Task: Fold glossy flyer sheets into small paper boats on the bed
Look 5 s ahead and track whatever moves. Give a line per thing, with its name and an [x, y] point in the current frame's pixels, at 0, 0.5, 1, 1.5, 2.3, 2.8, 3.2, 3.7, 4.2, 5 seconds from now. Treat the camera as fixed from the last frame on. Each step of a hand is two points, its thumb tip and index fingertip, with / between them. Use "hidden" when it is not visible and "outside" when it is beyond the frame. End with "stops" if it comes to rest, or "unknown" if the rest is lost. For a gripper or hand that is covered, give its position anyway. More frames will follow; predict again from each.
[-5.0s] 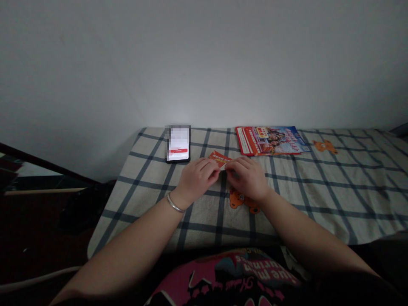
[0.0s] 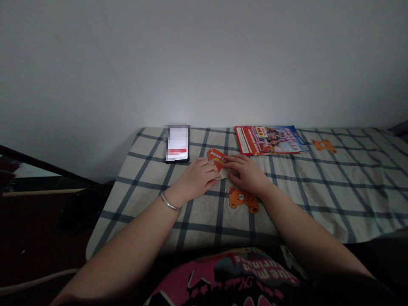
folded glossy flyer sheet: [219, 163] [221, 162] [225, 171] [226, 172] [226, 172] [225, 177] [223, 179] [221, 176] stops
left hand: [216, 181]/[219, 179] [211, 177]/[219, 170] [216, 184]/[220, 176] [216, 185]/[223, 177] [212, 176]/[215, 176] [213, 179]/[220, 180] [216, 180]/[221, 179] [209, 175]/[217, 174] [216, 185]/[219, 172] [213, 188]/[213, 175]
right hand: [230, 174]/[222, 167] [234, 167]/[229, 156] [238, 167]/[228, 165] [231, 170]/[225, 164] [241, 166]/[230, 162] [235, 170]/[225, 167] [231, 169]/[227, 165] [232, 167]/[229, 168] [230, 173]/[226, 167] [225, 186]/[221, 180]

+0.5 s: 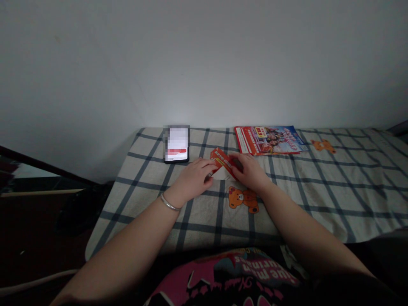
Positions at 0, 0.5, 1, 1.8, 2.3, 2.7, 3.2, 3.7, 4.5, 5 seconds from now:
folded glossy flyer sheet: [221, 162] [225, 171] [226, 172] [226, 172] [225, 177] [222, 179] [221, 176] stops
left hand: [211, 177]/[219, 170] [216, 184]/[220, 176] [216, 185]/[223, 177] [212, 176]/[215, 177] [213, 179]/[220, 180] [216, 180]/[221, 179] [208, 175]/[217, 174] [216, 185]/[219, 172] [213, 188]/[213, 175] [211, 179]/[211, 177]
right hand: [233, 167]/[229, 157] [237, 167]/[228, 165] [231, 170]/[224, 164] [240, 166]/[230, 162] [235, 170]/[225, 167] [230, 169]/[227, 166] [232, 168]/[228, 168] [230, 173]/[225, 168] [225, 186]/[221, 180] [229, 180]/[224, 182]

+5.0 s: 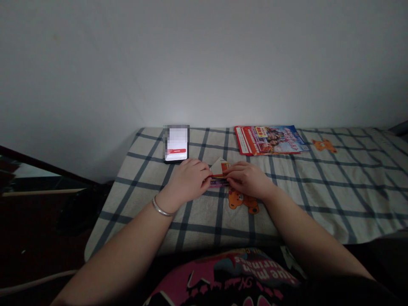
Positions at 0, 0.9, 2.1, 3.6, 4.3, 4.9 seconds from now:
left hand: [211, 179]/[211, 177] [215, 172]/[209, 171] [213, 171]/[218, 168] [213, 177]/[222, 172] [203, 176]/[208, 174] [197, 175]/[202, 175]
right hand: [228, 180]/[224, 182] [229, 171]/[230, 167] [229, 166]/[230, 166] [230, 173]/[223, 172] [241, 172]/[232, 172] [250, 171]/[242, 172]

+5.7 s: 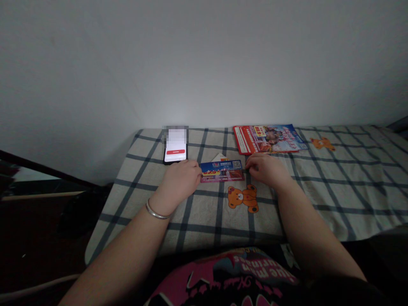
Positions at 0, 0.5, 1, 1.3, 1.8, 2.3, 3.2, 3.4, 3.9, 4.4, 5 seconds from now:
folded glossy flyer sheet: [221, 170] [221, 170] [221, 170] [223, 168] [224, 169] [223, 170] [225, 168] [226, 167] [218, 169] [228, 177] [225, 170]
left hand: [198, 173]/[197, 175] [210, 174]/[216, 166] [210, 170]/[217, 163] [211, 176]/[217, 174] [214, 177]/[214, 175] [211, 172]/[215, 162] [213, 172]/[214, 167] [223, 188]/[221, 164] [208, 170]/[214, 166] [217, 177]/[222, 177] [219, 178]/[223, 176]
right hand: [251, 168]/[246, 169] [234, 169]/[230, 156] [236, 168]/[232, 162] [241, 175]/[243, 173] [244, 172]/[239, 167] [241, 168]/[240, 166] [236, 165]/[233, 155] [235, 162]/[234, 160] [236, 176]/[228, 177] [230, 174]/[226, 170] [235, 170]/[232, 169]

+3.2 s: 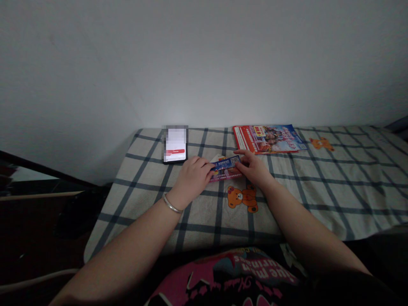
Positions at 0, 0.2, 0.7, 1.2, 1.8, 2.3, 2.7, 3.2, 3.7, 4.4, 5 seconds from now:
folded glossy flyer sheet: [224, 167] [226, 167] [218, 169] [227, 177] [225, 169] [227, 164] [225, 166] [221, 166] [221, 170] [221, 172] [219, 172]
left hand: [213, 172]/[214, 167] [223, 188]/[221, 164] [208, 170]/[214, 166] [217, 177]/[221, 177] [219, 178]/[223, 176] [214, 173]/[219, 172] [218, 176]/[221, 167] [207, 163]/[210, 156] [209, 168]/[211, 161] [208, 171]/[214, 158] [203, 164]/[211, 160]
right hand: [235, 164]/[233, 155] [235, 162]/[234, 160] [235, 176]/[228, 177] [230, 174]/[226, 170] [235, 170]/[232, 169] [234, 169]/[235, 166] [236, 165]/[233, 165] [235, 161]/[237, 151] [236, 163]/[236, 146] [232, 178]/[226, 155] [229, 184]/[223, 168]

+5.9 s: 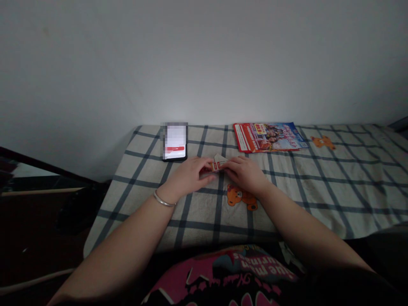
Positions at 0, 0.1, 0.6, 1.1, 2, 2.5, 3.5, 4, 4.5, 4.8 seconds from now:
left hand: [215, 176]/[215, 165] [213, 171]/[213, 169] [210, 166]/[208, 168] [209, 166]/[208, 165] [213, 172]/[224, 168] [214, 175]/[222, 166] [203, 165]/[212, 162] [211, 173]/[218, 167] [211, 173]/[218, 167] [204, 173]/[207, 168]
right hand: [226, 170]/[222, 169] [227, 169]/[225, 168] [227, 163]/[228, 165] [232, 163]/[230, 164] [240, 163]/[240, 164] [228, 173]/[225, 173] [229, 171]/[220, 168] stops

